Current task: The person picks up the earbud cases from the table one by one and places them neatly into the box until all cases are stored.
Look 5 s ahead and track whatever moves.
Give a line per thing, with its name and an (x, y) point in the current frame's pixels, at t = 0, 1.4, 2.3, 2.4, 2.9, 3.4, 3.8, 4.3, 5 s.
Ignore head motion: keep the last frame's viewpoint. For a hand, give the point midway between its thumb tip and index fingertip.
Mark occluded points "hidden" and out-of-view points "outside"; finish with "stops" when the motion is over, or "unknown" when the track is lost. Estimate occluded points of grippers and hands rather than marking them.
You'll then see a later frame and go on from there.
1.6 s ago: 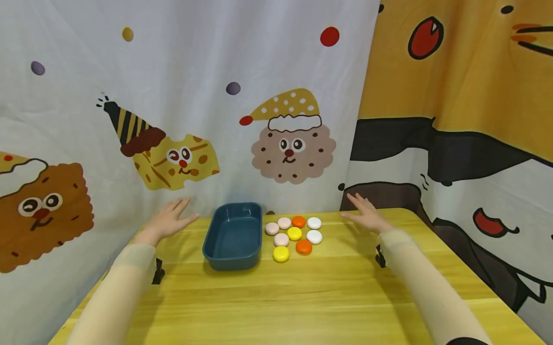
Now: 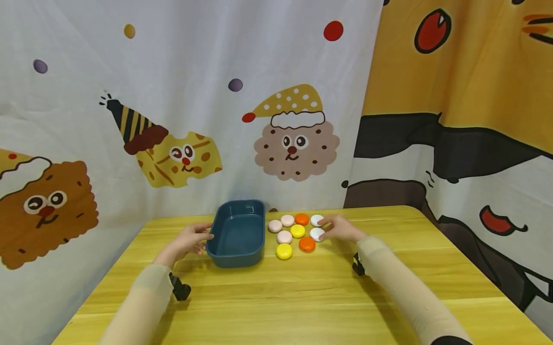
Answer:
white earbud case: (317, 234) (317, 233) (312, 223) (311, 221) (303, 214) (295, 213) (287, 212) (281, 208) (270, 206)
right hand: (319, 233) (317, 236) (312, 226) (311, 224) (304, 217) (296, 216) (287, 215) (280, 211) (268, 209)

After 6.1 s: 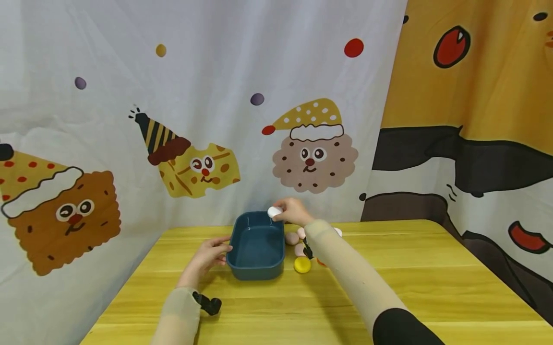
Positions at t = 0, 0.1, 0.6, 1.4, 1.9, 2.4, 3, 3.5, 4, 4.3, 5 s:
white earbud case: (275, 212) (274, 211) (269, 209) (264, 205) (259, 204) (253, 207) (252, 217) (252, 223) (252, 225) (252, 227) (251, 231)
right hand: (274, 214) (273, 213) (268, 211) (263, 207) (258, 207) (252, 209) (252, 218) (252, 224) (252, 226) stops

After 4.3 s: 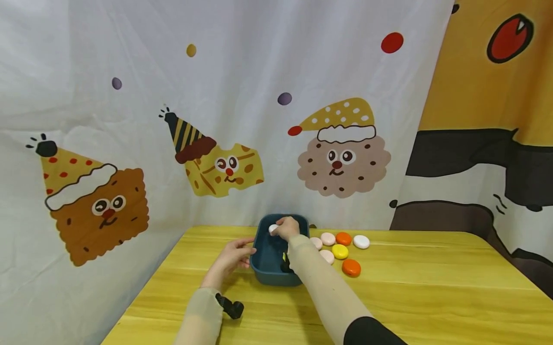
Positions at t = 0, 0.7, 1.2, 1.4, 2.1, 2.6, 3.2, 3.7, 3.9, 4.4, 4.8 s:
right hand: (274, 230) (275, 232) (276, 224) (279, 214) (338, 214) (360, 227) (360, 238) (360, 243) stops

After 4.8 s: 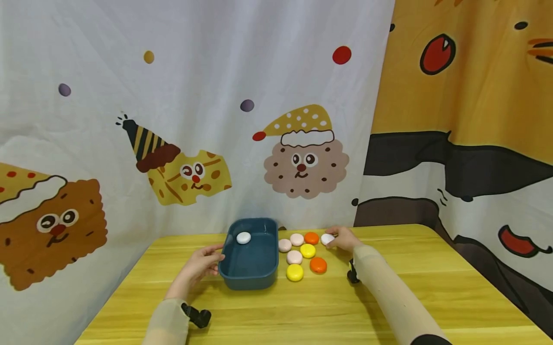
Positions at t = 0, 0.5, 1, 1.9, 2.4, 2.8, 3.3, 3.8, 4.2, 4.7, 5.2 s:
white earbud case: (327, 240) (328, 235) (326, 231) (322, 221) (318, 219) (313, 216) (311, 212) (306, 215) (302, 215) (294, 217) (284, 220)
right hand: (327, 242) (328, 237) (327, 233) (322, 223) (318, 221) (313, 218) (310, 214) (306, 216) (302, 217) (294, 218) (284, 223)

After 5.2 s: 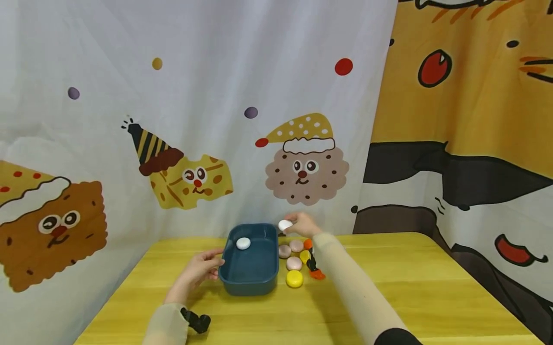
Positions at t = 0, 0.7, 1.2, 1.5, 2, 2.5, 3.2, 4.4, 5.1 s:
white earbud case: (285, 225) (270, 225) (261, 224) (256, 227) (251, 229) (247, 232) (241, 236) (240, 253) (241, 255)
right hand: (285, 228) (270, 227) (260, 226) (255, 228) (250, 230) (246, 234) (240, 238) (240, 248) (238, 238)

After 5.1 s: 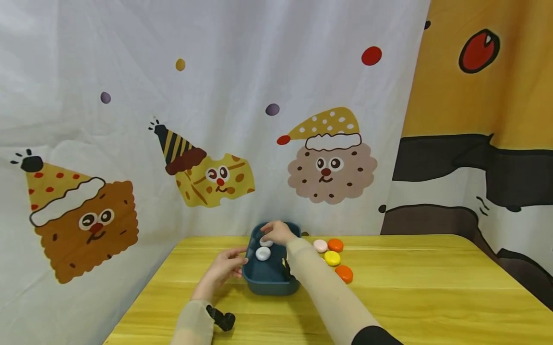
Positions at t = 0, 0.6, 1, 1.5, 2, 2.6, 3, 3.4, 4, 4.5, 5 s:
orange earbud case: (344, 274) (344, 274) (344, 274) (344, 274) (344, 274) (345, 274) (344, 273) (344, 274) (343, 268) (342, 257) (338, 247)
right hand: (261, 236) (281, 214) (298, 228) (328, 252) (340, 267) (342, 274) (342, 277) (343, 277) (342, 271) (341, 259) (338, 250)

